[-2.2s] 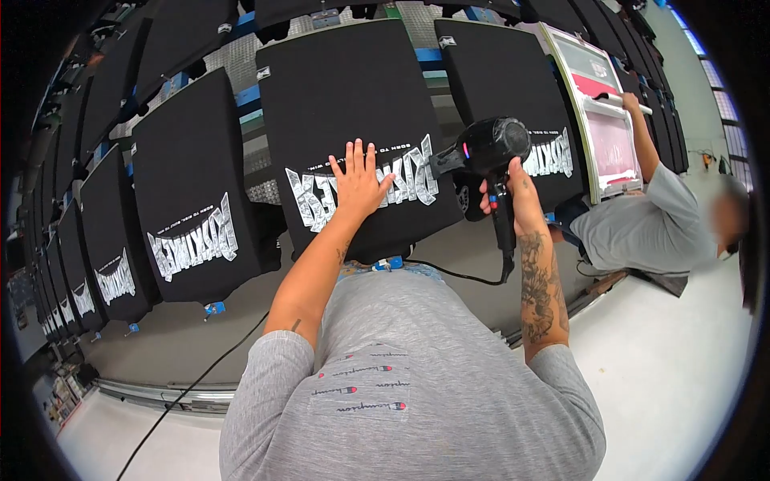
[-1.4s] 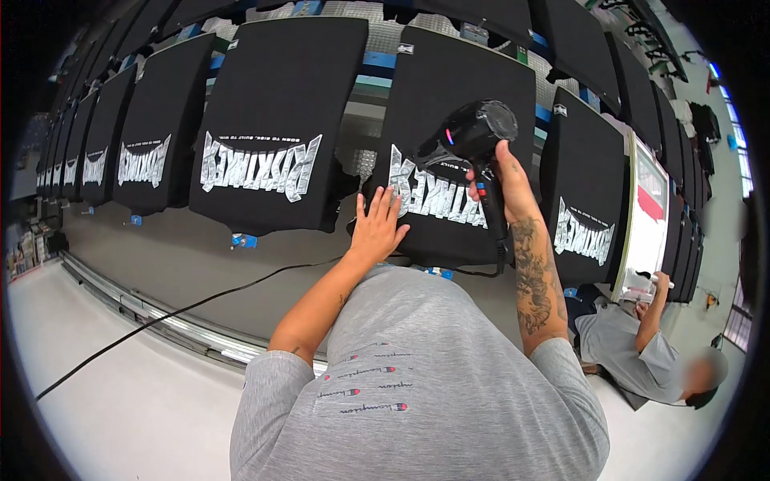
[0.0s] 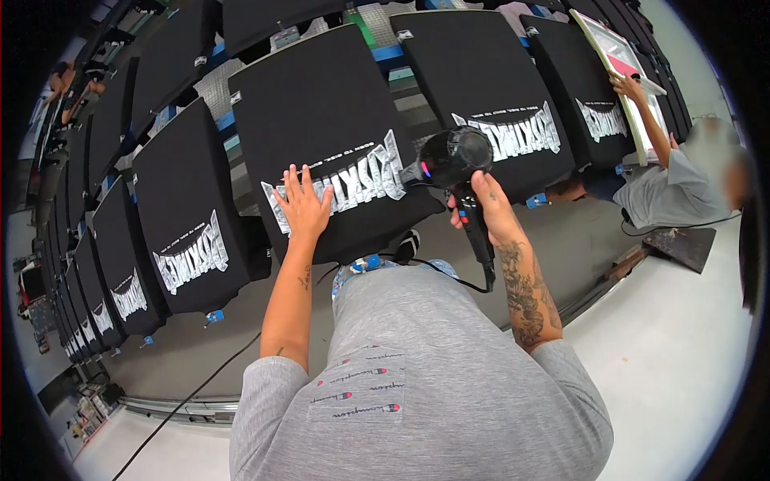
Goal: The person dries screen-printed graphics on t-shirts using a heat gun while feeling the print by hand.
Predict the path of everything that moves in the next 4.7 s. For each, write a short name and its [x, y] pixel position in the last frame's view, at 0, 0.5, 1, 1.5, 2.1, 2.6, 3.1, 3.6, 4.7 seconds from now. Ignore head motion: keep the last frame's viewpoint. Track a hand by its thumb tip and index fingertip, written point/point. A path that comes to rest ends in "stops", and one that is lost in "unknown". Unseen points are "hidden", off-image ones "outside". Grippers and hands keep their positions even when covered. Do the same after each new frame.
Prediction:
black corded hair dryer (heat gun): [455, 161] [564, 149] [530, 138] [605, 139] [605, 133] [544, 126] [607, 115] [591, 83] [565, 122]
left hand: [330, 188]/[303, 167] [359, 174]/[331, 152] [412, 161]/[385, 135] [450, 174]/[430, 156] [490, 195]/[475, 178] [467, 178]/[454, 161] [446, 158]/[425, 142] stops
right hand: [475, 170]/[457, 180] [579, 160]/[560, 169] [551, 146]/[531, 155] [621, 147]/[603, 155] [615, 144]/[602, 146] [558, 140]/[547, 145] [615, 123]/[606, 126] [599, 87]/[588, 93] [575, 133]/[565, 139]

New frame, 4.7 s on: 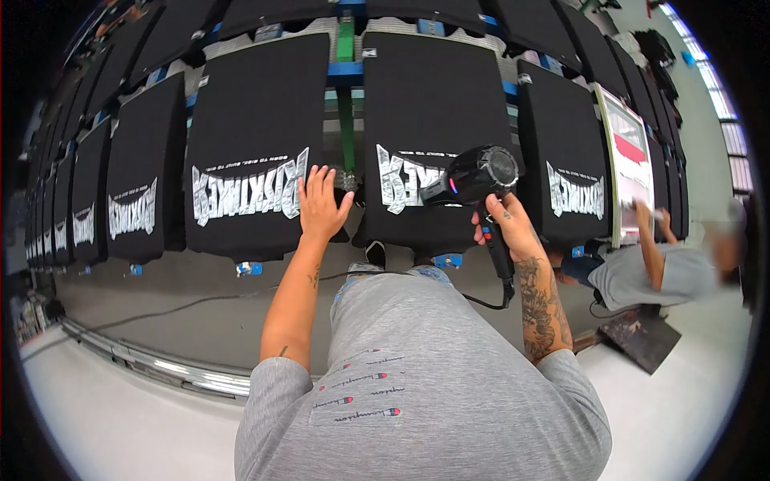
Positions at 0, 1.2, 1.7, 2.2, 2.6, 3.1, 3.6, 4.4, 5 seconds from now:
black corded hair dryer (heat gun): [481, 178] [530, 131] [419, 116] [478, 175] [560, 196] [563, 145] [461, 119] [480, 177] [566, 182]
left hand: [349, 193]/[332, 171] [381, 214]/[370, 192] [376, 212]/[364, 191] [386, 196]/[360, 177] [390, 194]/[361, 175] [389, 193]/[362, 173] [379, 196]/[354, 175] [387, 193]/[361, 173] [390, 190]/[363, 169]
right hand: [487, 194]/[480, 200] [547, 134]/[525, 146] [440, 112]/[423, 138] [498, 185]/[479, 197] [579, 205]/[552, 214] [581, 148]/[557, 161] [484, 118]/[463, 136] [503, 181]/[478, 198] [584, 190]/[559, 200]

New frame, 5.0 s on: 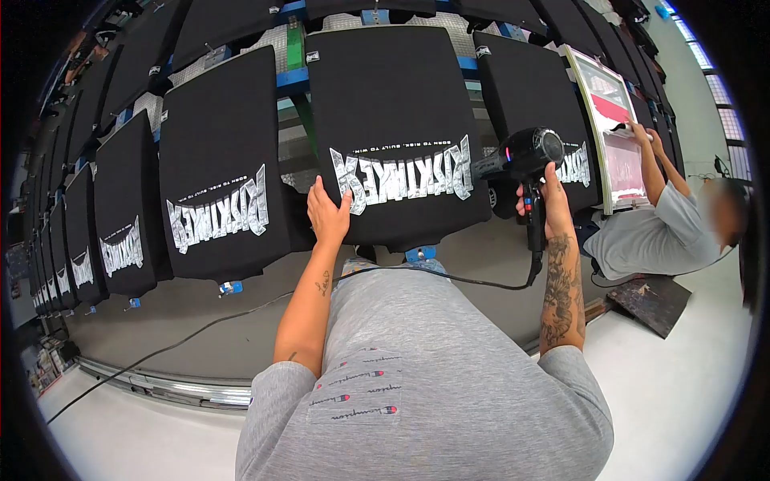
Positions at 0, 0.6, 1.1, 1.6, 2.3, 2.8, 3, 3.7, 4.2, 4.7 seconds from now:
black corded hair dryer (heat gun): [529, 155] [460, 107] [345, 132] [462, 162] [536, 129] [448, 106] [375, 110] [508, 107] [431, 116] [421, 153]
left hand: [348, 192]/[318, 176] [347, 194]/[340, 177] [351, 232]/[342, 212] [379, 193]/[362, 167] [416, 167]/[395, 138] [371, 200]/[347, 177] [374, 208]/[351, 182] [375, 208]/[353, 184] [377, 230]/[360, 205] [358, 223]/[343, 201]
right hand: [550, 161]/[525, 176] [483, 103]/[459, 126] [361, 124]/[359, 152] [485, 167]/[467, 185] [556, 135]/[529, 149] [469, 103]/[447, 125] [394, 103]/[382, 129] [528, 106]/[505, 126] [453, 112]/[432, 135] [444, 153]/[426, 173]

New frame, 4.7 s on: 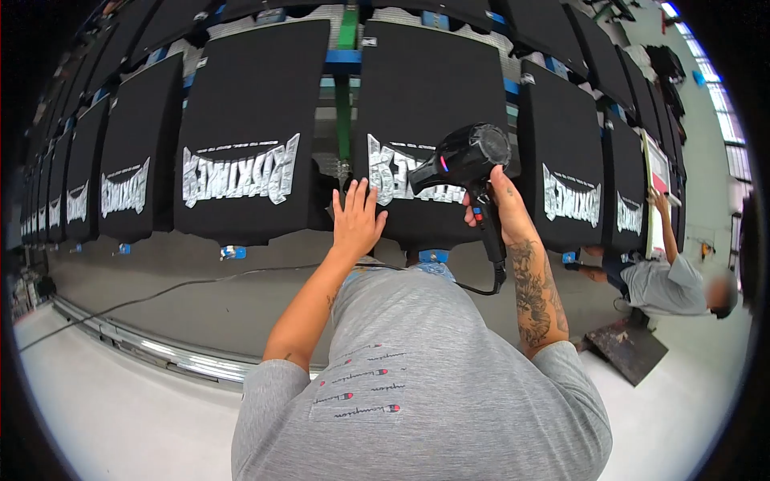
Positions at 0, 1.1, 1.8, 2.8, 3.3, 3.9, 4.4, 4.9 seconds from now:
black corded hair dryer (heat gun): [473, 159] [630, 231] [623, 220] [647, 205] [628, 181] [615, 203] [643, 223] [646, 191]
left hand: [383, 213]/[374, 188] [503, 178]/[490, 150] [418, 190]/[385, 191] [538, 256]/[530, 252] [541, 226]/[537, 217] [546, 221]/[542, 204] [551, 206]/[541, 189] [551, 214]/[547, 197]
right hand: [497, 164]/[471, 179] [637, 240]/[623, 241] [619, 236]/[616, 230] [642, 219]/[641, 210] [625, 200]/[622, 187] [617, 225]/[611, 213] [640, 239]/[638, 230] [641, 205]/[640, 197]

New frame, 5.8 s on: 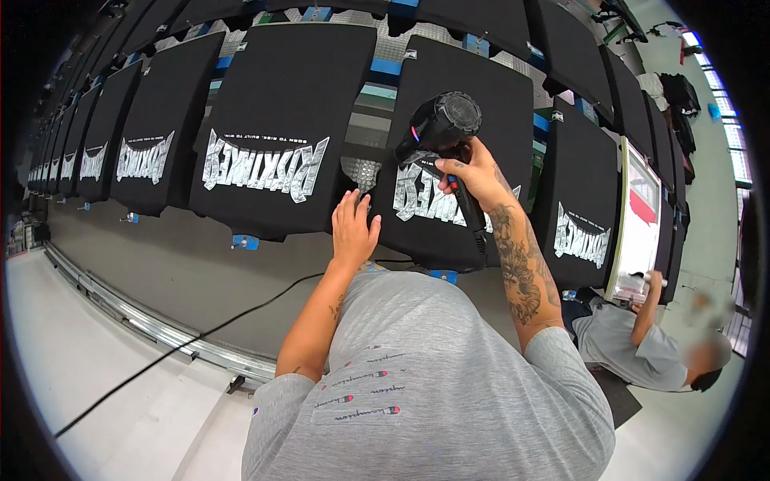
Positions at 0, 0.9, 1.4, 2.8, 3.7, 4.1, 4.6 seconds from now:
black corded hair dryer (heat gun): [445, 127] [558, 180] [450, 157] [451, 187] [577, 236] [583, 188] [490, 137]
left hand: [376, 217]/[367, 196] [382, 208]/[375, 187] [382, 199]/[370, 176] [383, 197]/[371, 177] [488, 201]/[481, 168] [479, 200]/[472, 168] [387, 198]/[376, 173]
right hand: [437, 163]/[443, 142] [548, 197]/[552, 189] [445, 189]/[452, 165] [449, 218]/[456, 191] [568, 252]/[569, 246] [574, 202]/[576, 195] [485, 160]/[486, 150]

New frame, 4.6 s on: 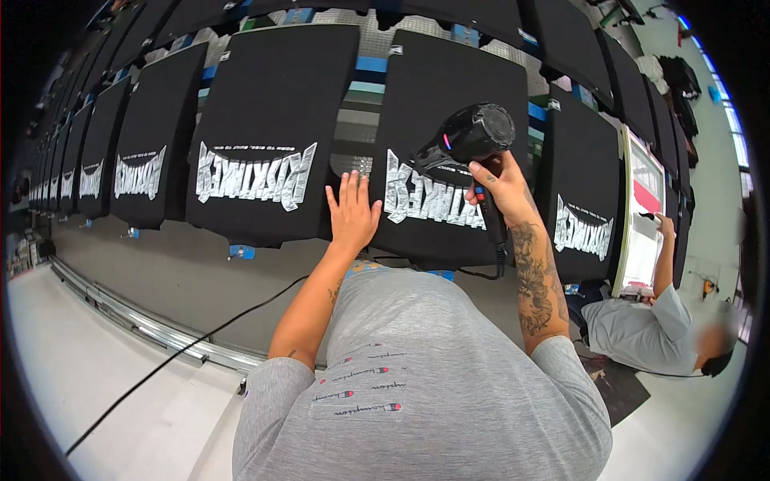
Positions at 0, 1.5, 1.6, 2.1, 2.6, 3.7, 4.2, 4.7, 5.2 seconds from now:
black corded hair dryer (heat gun): [476, 137] [628, 269] [629, 267] [620, 258] [652, 274] [624, 228] [643, 259] [660, 256] [654, 228]
left hand: [378, 202]/[364, 177] [487, 198]/[476, 167] [503, 205]/[495, 173] [521, 209]/[514, 178] [523, 205]/[517, 176] [534, 181]/[513, 158] [553, 212]/[571, 208] [560, 244]/[552, 228] [551, 246]/[543, 230]
right hand: [471, 163]/[474, 150] [619, 279]/[622, 273] [620, 277]/[623, 271] [615, 273]/[615, 265] [647, 285]/[646, 280] [624, 249]/[619, 232] [644, 274]/[637, 264] [665, 265]/[655, 258] [662, 236]/[649, 230]

